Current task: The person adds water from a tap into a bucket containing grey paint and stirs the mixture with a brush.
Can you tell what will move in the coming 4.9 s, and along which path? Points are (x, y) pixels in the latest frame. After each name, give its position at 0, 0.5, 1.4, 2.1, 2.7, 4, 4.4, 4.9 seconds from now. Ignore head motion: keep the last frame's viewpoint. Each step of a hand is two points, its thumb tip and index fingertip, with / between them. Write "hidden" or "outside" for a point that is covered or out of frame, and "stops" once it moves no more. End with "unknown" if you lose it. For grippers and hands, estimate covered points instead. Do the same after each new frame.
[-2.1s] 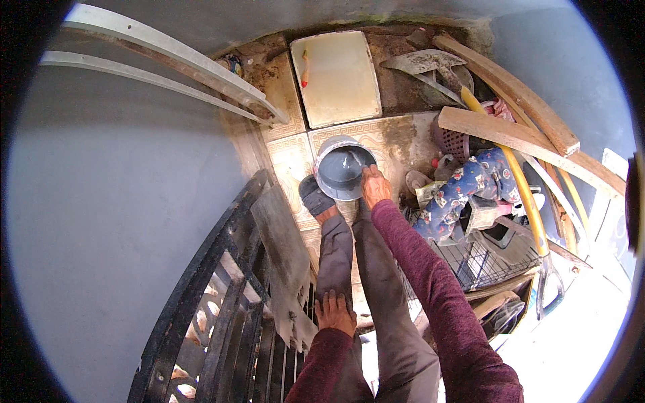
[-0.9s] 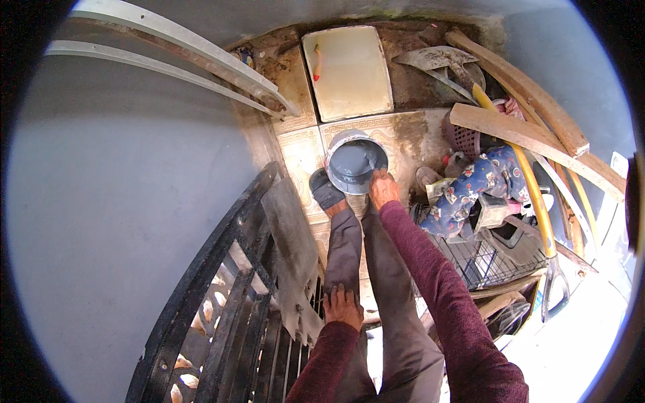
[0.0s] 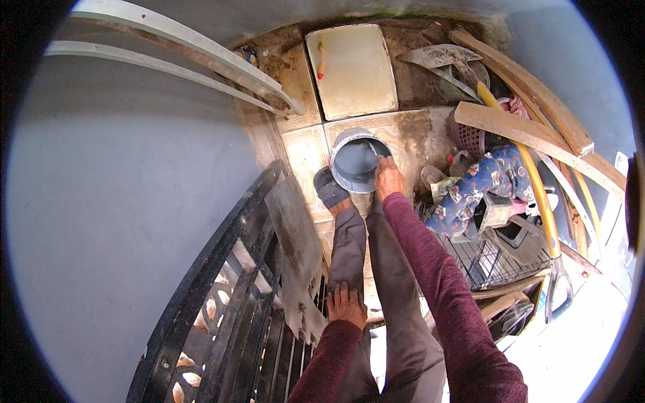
paint brush with white handle: (376, 152) (365, 160) (375, 149) (373, 149) (368, 159) (364, 172) (379, 155) (374, 152)
right hand: (379, 170)/(379, 164) (375, 172)/(374, 168) (379, 165)/(378, 159) (378, 164)/(377, 156) (376, 171)/(372, 164) (371, 182)/(368, 173) (381, 172)/(382, 167) (381, 165)/(381, 158)

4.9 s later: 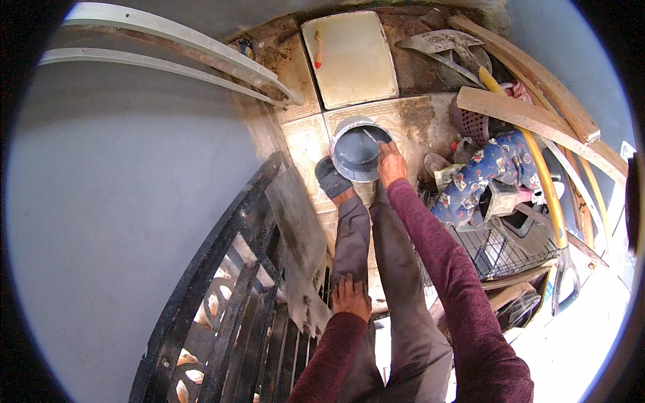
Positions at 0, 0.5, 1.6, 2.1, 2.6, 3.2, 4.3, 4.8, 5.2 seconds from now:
paint brush with white handle: (375, 140) (381, 143) (370, 159) (375, 159) (376, 160) (372, 161) (377, 156) (382, 150) (372, 164)
right hand: (383, 154)/(383, 147) (384, 161)/(384, 155) (380, 165)/(381, 161) (380, 167)/(383, 164) (381, 167)/(383, 165) (379, 169)/(381, 166) (380, 166)/(383, 163) (378, 165)/(381, 161) (381, 170)/(382, 167)

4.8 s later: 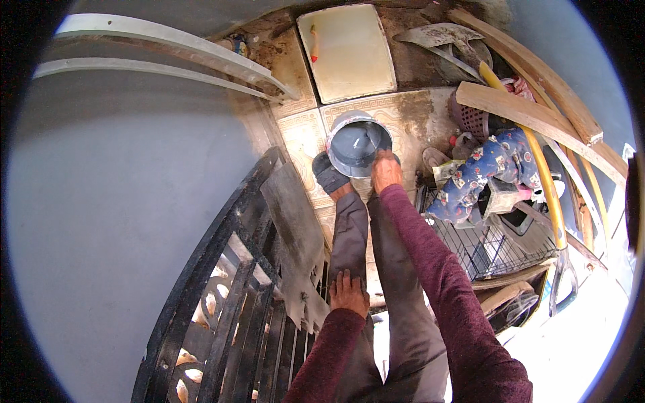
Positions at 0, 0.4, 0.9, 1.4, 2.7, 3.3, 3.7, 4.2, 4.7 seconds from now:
paint brush with white handle: (376, 146) (367, 161) (362, 149) (360, 160) (362, 156) (364, 157) (370, 146) (366, 150) (357, 149)

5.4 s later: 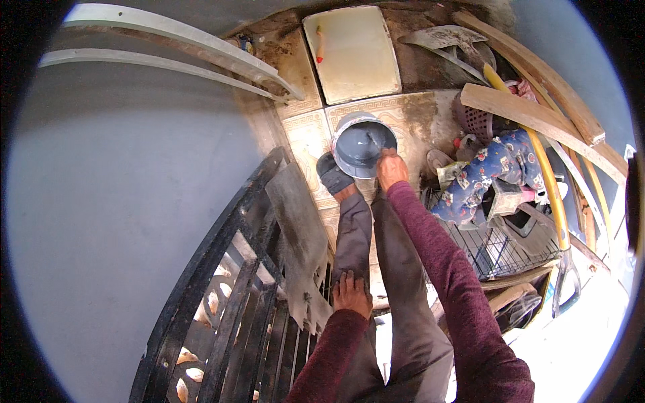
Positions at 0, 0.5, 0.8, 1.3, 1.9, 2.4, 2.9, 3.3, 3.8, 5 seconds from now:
grey paint bucket: (364, 145) (364, 145) (364, 145) (364, 145) (364, 145) (364, 145) (364, 145) (364, 145) (366, 145) (380, 138)
paint brush with white handle: (376, 147) (375, 144) (376, 145) (363, 148) (373, 145) (375, 157) (382, 142) (374, 154) (395, 152) (392, 153)
left hand: (367, 296)/(357, 277) (366, 294)/(358, 278) (366, 293)/(358, 278) (366, 293)/(357, 279) (366, 293)/(358, 278) (366, 294)/(358, 278) (369, 283)/(356, 266) (348, 182)/(339, 179) (354, 170)/(348, 168) (360, 166)/(354, 161)
right hand: (378, 160)/(381, 158) (379, 156)/(380, 152) (378, 160)/(379, 155) (370, 162)/(373, 160) (376, 156)/(380, 151) (375, 167)/(377, 164) (382, 161)/(382, 154) (391, 167)/(390, 162) (415, 170)/(412, 166) (412, 197)/(404, 213)

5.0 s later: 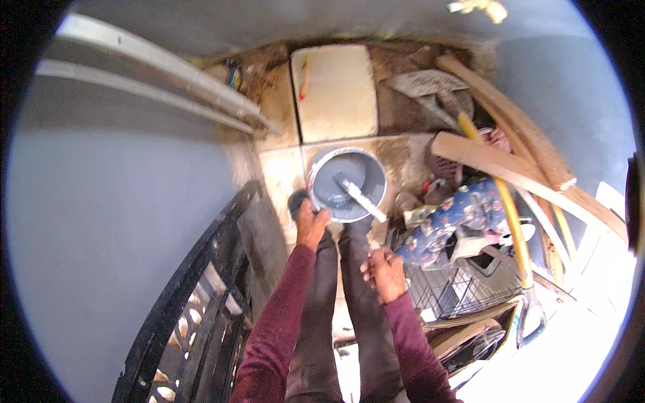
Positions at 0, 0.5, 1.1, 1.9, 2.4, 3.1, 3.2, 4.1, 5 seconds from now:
grey paint bucket: (347, 184) (397, 92) (416, 34) (418, 24) (410, 31) (400, 42) (400, 41) (393, 62) (409, 229)
paint brush with white handle: (359, 196) (408, 119) (436, 58) (439, 49) (432, 57) (419, 64) (417, 63) (414, 83) (404, 239)
left hand: (326, 208)/(322, 203) (365, 115)/(358, 108) (394, 48)/(389, 52) (395, 43)/(390, 43) (388, 50)/(383, 50) (379, 66)/(371, 56) (379, 66)/(369, 58) (369, 93)/(360, 85) (357, 254)/(349, 244)
right hand: (374, 242)/(366, 256) (500, 17)/(508, 1) (478, 20)/(479, 0) (479, 18)/outside (475, 15)/(474, 4) (474, 5)/outside (476, 5)/(491, 0) (439, 92)/(443, 95) (427, 245)/(422, 229)

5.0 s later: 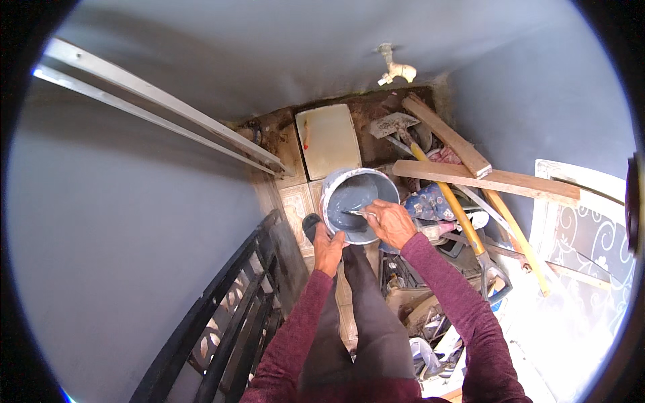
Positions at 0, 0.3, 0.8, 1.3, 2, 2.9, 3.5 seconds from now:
grey paint bucket: (359, 206) (369, 220) (386, 249) (400, 271) (424, 285) (435, 289) (418, 292)
paint brush with white handle: (360, 213) (388, 206) (416, 243) (434, 275) (429, 317) (469, 301) (442, 313)
left hand: (342, 229)/(338, 224) (346, 247)/(342, 236) (358, 279)/(352, 261) (370, 303)/(365, 285) (392, 316)/(388, 300) (399, 311)/(395, 297) (377, 294)/(370, 284)
right hand: (372, 214)/(370, 208) (397, 222)/(397, 215) (426, 259)/(427, 249) (440, 290)/(440, 286) (442, 320)/(444, 316) (475, 305)/(482, 298) (447, 319)/(450, 314)

